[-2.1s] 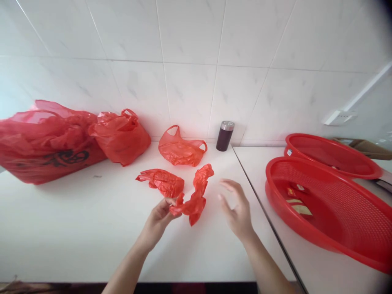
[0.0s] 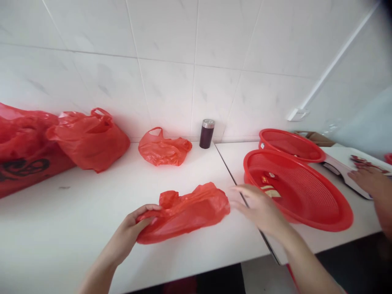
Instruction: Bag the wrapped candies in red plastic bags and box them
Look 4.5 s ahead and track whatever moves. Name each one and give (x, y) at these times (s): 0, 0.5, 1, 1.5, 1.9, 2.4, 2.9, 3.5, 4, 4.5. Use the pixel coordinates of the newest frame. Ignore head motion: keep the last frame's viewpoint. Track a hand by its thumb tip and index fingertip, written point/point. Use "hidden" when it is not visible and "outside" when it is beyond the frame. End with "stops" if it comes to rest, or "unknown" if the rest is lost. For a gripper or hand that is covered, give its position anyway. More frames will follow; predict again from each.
red plastic bag: (186, 214) (206, 247) (252, 257) (257, 242) (224, 240) (180, 222) (180, 222) (179, 224) (180, 224) (178, 227)
red plastic colander basket: (296, 189) (265, 186) (251, 178) (251, 178) (251, 178) (249, 178) (243, 156) (314, 164) stops
red plastic colander basket: (291, 146) (291, 146) (291, 146) (291, 146) (291, 146) (291, 146) (291, 146) (325, 175) (331, 232) (261, 188)
handful of red and gold wrapped candies: (268, 185) (268, 185) (221, 174) (221, 174) (220, 204) (188, 222) (190, 222) (190, 223) (185, 225) (177, 234)
left hand: (156, 213)/(160, 208) (166, 210)/(176, 211) (208, 209)/(203, 194) (216, 198)/(208, 185) (181, 195)/(191, 198) (147, 202)/(157, 197) (149, 205)/(157, 198) (151, 208)/(157, 204) (151, 208)/(157, 205) (145, 213)/(152, 211)
right hand: (234, 202)/(232, 187) (231, 177)/(227, 167) (210, 182)/(216, 166) (213, 173)/(215, 174) (206, 203)/(205, 206) (220, 199)/(210, 191) (274, 167)/(271, 161) (319, 190)/(321, 186) (257, 186)/(257, 177) (232, 159)/(234, 148)

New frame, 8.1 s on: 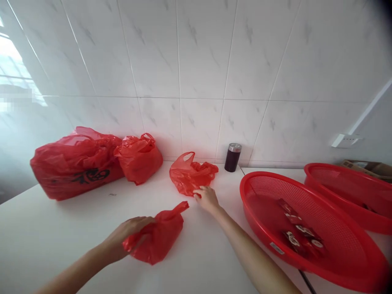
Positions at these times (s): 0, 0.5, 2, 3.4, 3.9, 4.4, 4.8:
red plastic bag: (156, 235) hidden (73, 240) stops
red plastic bag: (192, 176) (190, 190) (192, 239) (204, 260) (223, 276) outside (248, 288)
handful of dark red wrapped candies: (299, 229) (299, 229) (299, 229) (299, 229) (299, 229) (300, 235) (307, 226)
right hand: (197, 195)/(193, 193) (204, 180)/(202, 177) unknown

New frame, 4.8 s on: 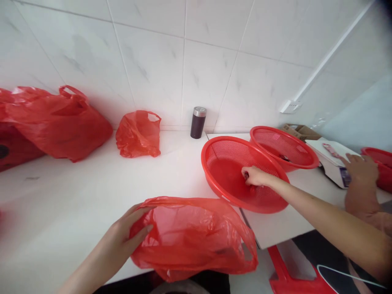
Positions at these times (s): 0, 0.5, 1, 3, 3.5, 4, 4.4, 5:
red plastic bag: (193, 237) (192, 233) (185, 222) (125, 203) (88, 231) (78, 251) (131, 213) (131, 234)
handful of dark red wrapped candies: (248, 177) (192, 214) (173, 212) hidden hidden hidden hidden hidden
left hand: (153, 224)/(159, 205) (164, 218)/(170, 196) (142, 211)/(140, 192) unknown
right hand: (248, 184)/(245, 178) (202, 216)/(188, 217) (250, 194)/(246, 193) (212, 126)/(195, 123) (120, 140)/(99, 143) (108, 244)/(117, 243) (147, 160)/(134, 157) (126, 187)/(134, 195)

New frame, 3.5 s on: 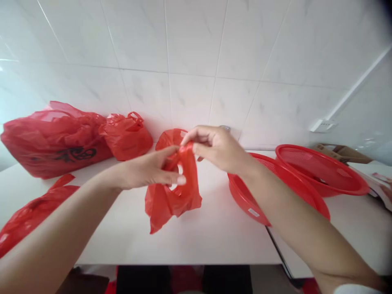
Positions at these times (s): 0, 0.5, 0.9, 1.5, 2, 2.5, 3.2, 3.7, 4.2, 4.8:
red plastic bag: (173, 194) (168, 204) (180, 199) (180, 213) (168, 210) (170, 208) (171, 205) (169, 210) (165, 217) (139, 196)
left hand: (185, 174)/(185, 165) (175, 165)/(179, 177) (165, 187)/(178, 188) (167, 185)/(179, 178) (137, 205)/(143, 213) (148, 205)/(151, 206) (146, 204)/(152, 200) (144, 211)/(150, 207) (136, 209)/(141, 216) (135, 180)/(135, 182)
right hand: (192, 146)/(183, 147) (187, 200)/(192, 201) (194, 162)/(183, 160) (179, 179)/(181, 187) (196, 180)/(197, 188) (182, 191)/(187, 191) (187, 192)/(187, 192) (189, 197)/(186, 196) (186, 194)/(192, 191) (185, 191)/(190, 182)

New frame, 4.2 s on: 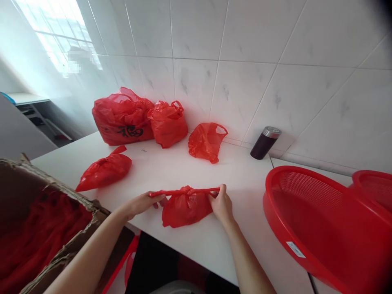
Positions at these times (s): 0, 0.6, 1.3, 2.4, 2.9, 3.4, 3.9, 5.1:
red plastic bag: (186, 207) (168, 180) (70, 175) hidden hidden hidden hidden hidden
red plastic bag: (207, 142) (207, 142) (207, 142) hidden hidden (171, 160) (183, 175) (195, 196)
red plastic colander basket: (375, 188) (375, 188) (375, 188) hidden hidden (226, 245) (289, 217) (347, 220)
handful of dark red wrapped candies: hidden hidden hidden hidden hidden (244, 234) (283, 225) hidden
left hand: (163, 190)/(166, 198) (168, 164)/(167, 166) (121, 143)/(119, 143) unknown
right hand: (210, 192)/(217, 191) (211, 189)/(218, 181) (209, 190)/(212, 186) unknown

